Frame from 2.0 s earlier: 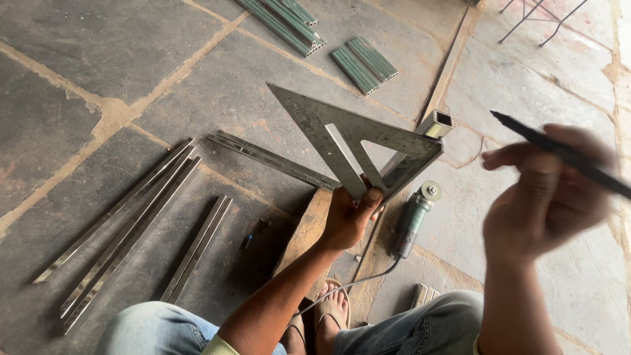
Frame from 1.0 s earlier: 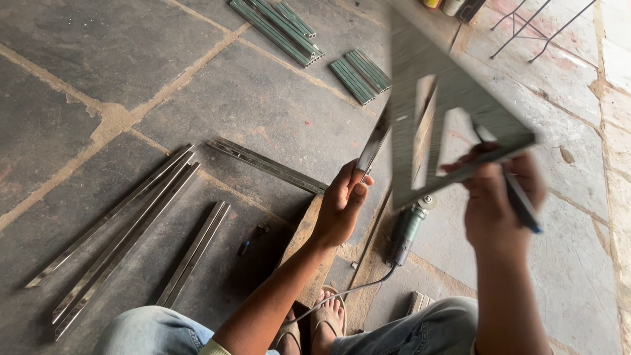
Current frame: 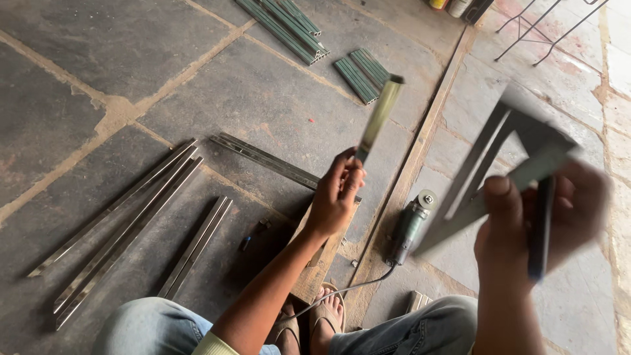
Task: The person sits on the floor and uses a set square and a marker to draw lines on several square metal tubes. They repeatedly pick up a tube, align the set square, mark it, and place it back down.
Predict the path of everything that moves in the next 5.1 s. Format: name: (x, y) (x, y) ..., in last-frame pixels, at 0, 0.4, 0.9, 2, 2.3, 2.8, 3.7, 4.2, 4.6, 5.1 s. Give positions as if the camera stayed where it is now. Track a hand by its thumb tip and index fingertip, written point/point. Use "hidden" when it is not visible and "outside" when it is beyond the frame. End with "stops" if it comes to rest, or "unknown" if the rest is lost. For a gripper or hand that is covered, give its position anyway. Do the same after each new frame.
metal triangular set square: (503, 163) (431, 194) (400, 198) (383, 156) (388, 154) (421, 145) (389, 151) (377, 159) (375, 165) (365, 168)
black marker with blue end: (541, 222) (487, 180) (443, 176) (394, 222) (366, 209) (413, 211) (364, 207) (349, 204) (381, 227) (449, 180)
square steel tube: (357, 166) (361, 169) (369, 185) (339, 170) (351, 181) (339, 175) (350, 194) (339, 186) (340, 182) (336, 177)
left hand: (357, 171)/(362, 150) (368, 179)/(365, 158) (389, 216)/(377, 183) (336, 169)/(354, 160) (343, 174)/(362, 158) (339, 167)/(355, 159) (355, 176)/(366, 155) (345, 158)/(357, 146) (339, 157)/(353, 155) (335, 160)/(353, 157)
right hand: (485, 176)/(521, 168) (452, 172)/(459, 151) (423, 159)/(420, 155) (365, 193)/(378, 186) (345, 188)/(360, 182) (384, 179)/(405, 179) (359, 194)/(366, 182) (343, 205)/(349, 177) (356, 209)/(367, 195) (423, 156)/(434, 157)

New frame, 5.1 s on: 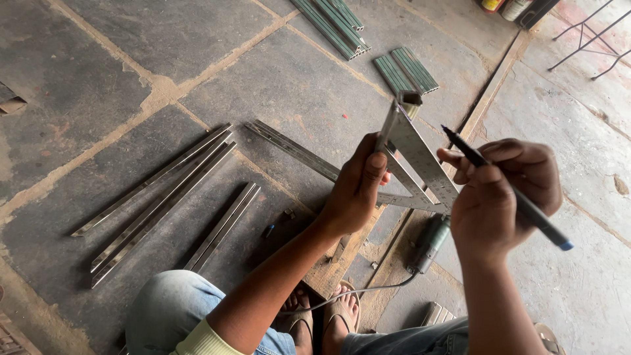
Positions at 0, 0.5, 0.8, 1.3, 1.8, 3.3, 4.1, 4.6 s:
metal triangular set square: (409, 166) (406, 162) (408, 162) (409, 160) (408, 159) (401, 151) (551, 159) (542, 160)
black marker with blue end: (507, 187) (477, 179) (476, 174) (467, 174) (465, 168) (458, 170) hidden hidden
square steel tube: (377, 173) (377, 174) (373, 170) (373, 171) (369, 174) (375, 188) (324, 204) (317, 203)
left hand: (380, 154)/(396, 154) (379, 154)/(395, 152) (382, 155)/(397, 152) (383, 153)/(399, 151) (385, 154)/(399, 152) (369, 147)/(386, 139) (321, 130)/(336, 127) (310, 130)/(338, 135)
right hand: (480, 159)/(491, 161) (456, 155)/(474, 157) (454, 151)/(473, 154) (444, 147)/(460, 154) (440, 140)/(457, 146) (422, 159)/(422, 154) (590, 170)/(572, 169) (576, 173)/(557, 175)

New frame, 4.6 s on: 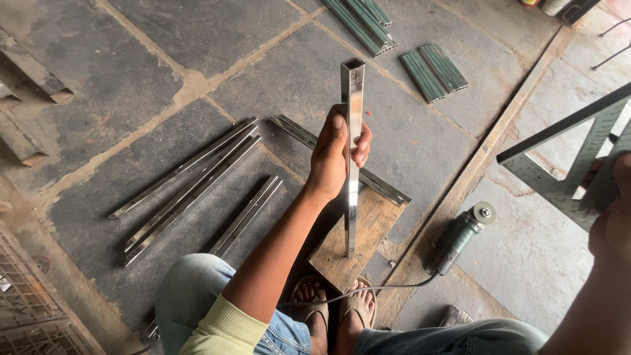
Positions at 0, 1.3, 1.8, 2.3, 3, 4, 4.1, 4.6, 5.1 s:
metal triangular set square: (580, 160) hidden (524, 152) (530, 151) (538, 137) (533, 131) (488, 143) (441, 137) (438, 134)
black marker with blue end: hidden hidden (584, 177) (587, 170) (603, 173) (603, 188) (560, 187) (500, 171) (492, 166)
square steel tube: (352, 158) (342, 113) (269, 207) (270, 209) (263, 213) stops
square steel tube: (335, 162) (335, 162) (335, 162) (335, 162) (342, 152) (388, 129) (390, 148) (396, 173) (404, 166)
left hand: (336, 118)/(363, 125) (333, 146)/(325, 143) (264, 207)/(262, 210) (271, 206)/(269, 209) (371, 176)/(368, 173) (395, 119)/(402, 120) (398, 133)/(407, 132) (394, 143)/(411, 158) (400, 137)/(417, 148)

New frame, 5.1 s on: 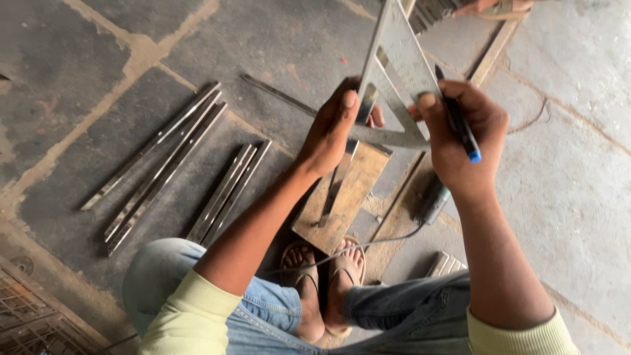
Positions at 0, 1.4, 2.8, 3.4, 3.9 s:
metal triangular set square: (394, 84) (408, 104) (403, 107) (401, 107) (371, 105)
black marker with blue end: (456, 115) (494, 112) (481, 99) (485, 112) (436, 131)
square steel tube: (357, 128) (361, 138) (358, 137) (357, 137) (342, 128)
left hand: (348, 94)/(375, 103) (368, 101)/(388, 112) (359, 100)/(391, 96) (353, 103)/(379, 113) (319, 96)/(364, 97)
right hand: (427, 99)/(431, 93) (504, 101)/(497, 64) (442, 62)/(456, 70) (445, 78)/(458, 86) (387, 120)/(395, 109)

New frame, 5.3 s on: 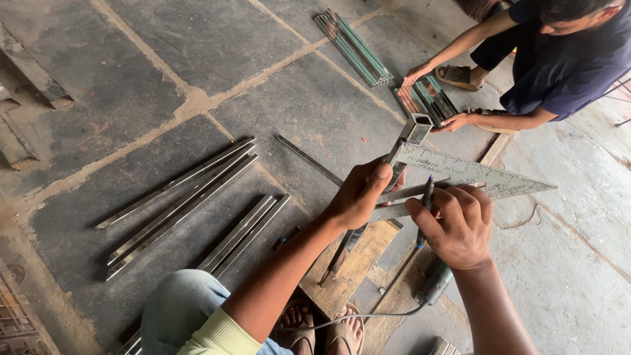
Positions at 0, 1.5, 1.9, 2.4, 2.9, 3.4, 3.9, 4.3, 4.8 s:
metal triangular set square: (444, 179) (432, 176) (434, 170) (436, 179) (453, 213) (467, 172) (417, 192) (367, 196) (356, 199)
black marker with blue end: (425, 212) (497, 189) (506, 185) (486, 175) (536, 220) (547, 208) (439, 244) (358, 231) (383, 231)
square steel tube: (373, 202) (371, 205) (370, 202) (373, 201) (351, 191) (352, 190) (357, 193) (359, 203) (361, 204)
left hand: (385, 167)/(395, 186) (395, 178)/(389, 198) (392, 176)/(388, 196) (385, 176)/(385, 198) (386, 176)/(395, 175) (392, 196)/(393, 164) (364, 157)/(391, 161) (362, 168)/(392, 184) (364, 180)/(391, 199)
right hand: (423, 206)/(409, 198) (455, 169)/(470, 160) (462, 165)/(478, 157) (442, 174)/(464, 149) (485, 213)/(502, 211) (509, 183)/(483, 169) (420, 228)/(427, 217) (338, 224)/(337, 219) (335, 235)/(359, 231)

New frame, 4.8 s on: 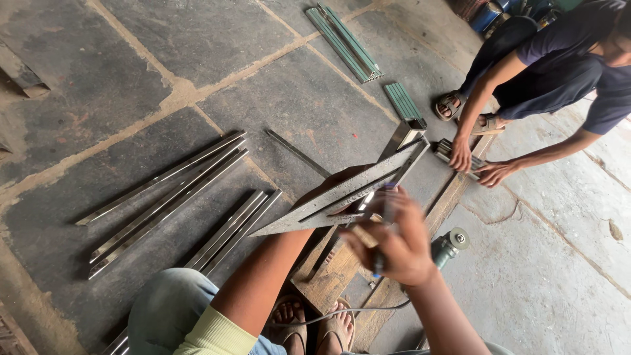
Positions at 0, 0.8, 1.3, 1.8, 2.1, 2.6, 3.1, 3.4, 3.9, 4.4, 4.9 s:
metal triangular set square: (355, 195) (372, 202) (371, 204) (370, 201) (369, 204) (376, 204) (373, 210) (373, 212) (354, 225) (345, 216) (370, 212)
black marker with blue end: (384, 227) (459, 198) (459, 196) (460, 192) (460, 192) (519, 218) (527, 214) (520, 211) (503, 230) (489, 224) (522, 220)
square steel tube: (360, 200) (376, 205) (376, 206) (374, 204) (374, 206) (376, 204) (378, 204) (378, 204) (382, 206) (364, 209) (381, 204)
left hand: (363, 177)/(389, 195) (393, 191)/(404, 206) (399, 188)/(400, 209) (400, 187)/(402, 207) (397, 187)/(399, 206) (396, 189)/(408, 204) (393, 184)/(412, 200) (392, 185)/(414, 199) (397, 184)/(403, 200) (383, 187)/(394, 196) (396, 187)/(409, 203)
right hand: (336, 230)/(360, 227) (425, 179)/(439, 169) (424, 178)/(438, 167) (427, 178)/(439, 168) (425, 176)/(437, 167) (503, 187)/(507, 182) (494, 179)/(502, 171) (486, 176)/(496, 164) (462, 197)/(467, 179) (465, 187)/(467, 174) (489, 192)/(499, 179)

